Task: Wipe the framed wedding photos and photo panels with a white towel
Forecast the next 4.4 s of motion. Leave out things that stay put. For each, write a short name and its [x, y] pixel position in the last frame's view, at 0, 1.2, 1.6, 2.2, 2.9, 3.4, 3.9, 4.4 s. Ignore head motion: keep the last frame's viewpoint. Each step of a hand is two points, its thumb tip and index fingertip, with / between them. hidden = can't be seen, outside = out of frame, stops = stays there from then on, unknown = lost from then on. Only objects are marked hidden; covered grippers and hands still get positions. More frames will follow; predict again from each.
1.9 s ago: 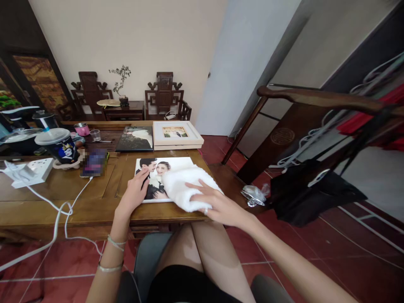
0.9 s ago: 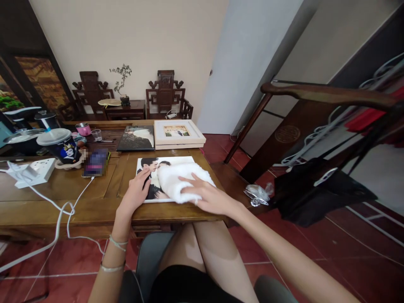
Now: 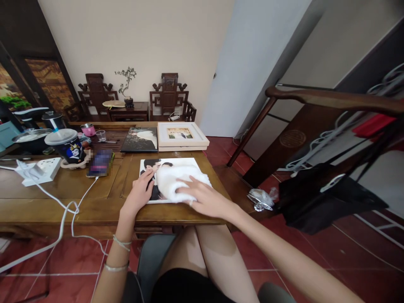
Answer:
white towel: [181, 183] [185, 169] [175, 196] [187, 187] [199, 178] [193, 161] [199, 198] [192, 162]
right hand: [190, 199]/[175, 198] [177, 180]/[169, 174] [187, 217]/[170, 214] unknown

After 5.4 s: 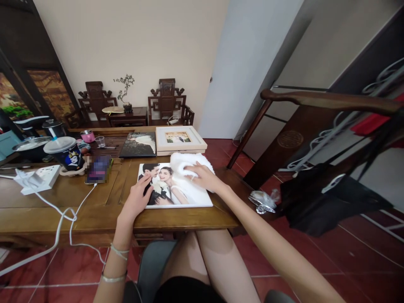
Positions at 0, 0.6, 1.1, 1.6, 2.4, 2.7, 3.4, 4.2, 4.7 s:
white towel: [191, 168] [188, 177] [192, 188] [185, 168] [199, 182] [168, 187] [181, 171] [192, 164] [193, 200]
left hand: [153, 186]/[156, 176] [153, 186]/[155, 176] [152, 185]/[154, 176] [152, 186]/[155, 179] [152, 186]/[155, 178] [144, 179]/[148, 167] [153, 185]/[158, 179] stops
right hand: [189, 176]/[183, 178] [192, 191]/[187, 193] [200, 207]/[185, 205] [182, 176]/[175, 174] [202, 197]/[193, 197] [171, 208]/[157, 205] [174, 180]/[167, 179] [187, 171]/[182, 170] [209, 223]/[197, 226]

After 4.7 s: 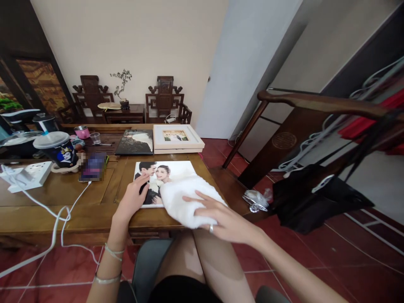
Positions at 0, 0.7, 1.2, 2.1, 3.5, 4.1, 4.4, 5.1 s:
white towel: [190, 199] [193, 184] [188, 167] [186, 170] [193, 193] [186, 162] [193, 189] [187, 166]
right hand: [206, 222]/[194, 226] [199, 203]/[191, 205] [188, 176]/[187, 177] [186, 181]/[186, 183] [203, 213]/[196, 219] [182, 169]/[181, 171] [201, 210]/[193, 214] [184, 176]/[181, 177]

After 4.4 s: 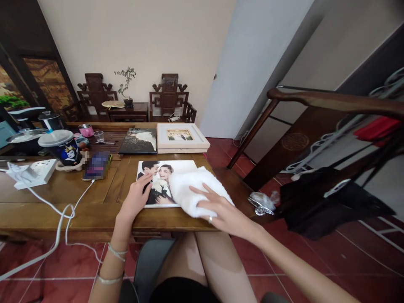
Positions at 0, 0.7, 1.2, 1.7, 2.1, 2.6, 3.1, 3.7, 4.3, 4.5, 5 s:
white towel: [198, 191] [192, 167] [194, 188] [192, 171] [199, 198] [187, 163] [192, 202] [178, 165] [184, 177] [187, 166] [174, 205]
left hand: [152, 183]/[156, 177] [152, 184]/[156, 177] [152, 184]/[157, 178] [152, 184]/[156, 177] [152, 184]/[157, 177] [152, 184]/[156, 177] [152, 184]/[157, 177] [152, 184]/[156, 177] [151, 184]/[156, 177] [152, 182]/[155, 171] [151, 180]/[151, 167]
right hand: [206, 213]/[198, 216] [188, 177]/[185, 178] [204, 208]/[201, 212] [190, 180]/[188, 182] [209, 220]/[209, 228] [182, 168]/[181, 170] [205, 223]/[195, 228] [173, 172]/[168, 175] [185, 190]/[181, 192] [177, 174]/[172, 172] [182, 228]/[178, 230]

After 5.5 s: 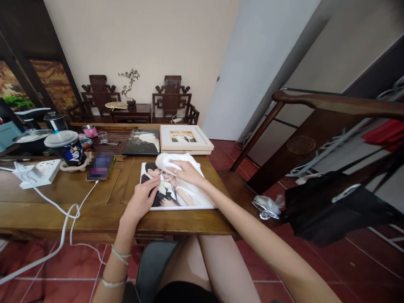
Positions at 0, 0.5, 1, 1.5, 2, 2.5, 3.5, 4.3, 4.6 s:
white towel: [178, 166] [174, 165] [204, 197] [193, 165] [200, 197] [193, 165] [191, 164] [189, 173] [186, 166]
right hand: [167, 168]/[165, 170] [169, 170]/[167, 171] [209, 218]/[212, 224] [189, 171]/[192, 173] [207, 220]/[219, 223] [188, 171]/[192, 174] [183, 166]/[182, 168] [186, 184]/[182, 185] [177, 176]/[173, 177]

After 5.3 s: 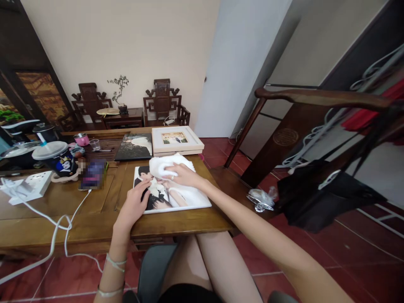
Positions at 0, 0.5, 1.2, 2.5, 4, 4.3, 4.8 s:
white towel: [172, 169] [181, 187] [184, 165] [166, 204] [192, 174] [186, 202] [185, 163]
left hand: [150, 190]/[154, 184] [149, 190]/[154, 184] [149, 190]/[154, 184] [144, 185]/[146, 172] [153, 189]/[156, 184] [152, 189]/[155, 183] [151, 189]/[153, 182]
right hand: [164, 176]/[166, 180] [182, 203]/[183, 210] [179, 167]/[183, 172] [174, 225]/[170, 232] [190, 181]/[192, 185] [194, 222]/[202, 225] [178, 164]/[180, 169]

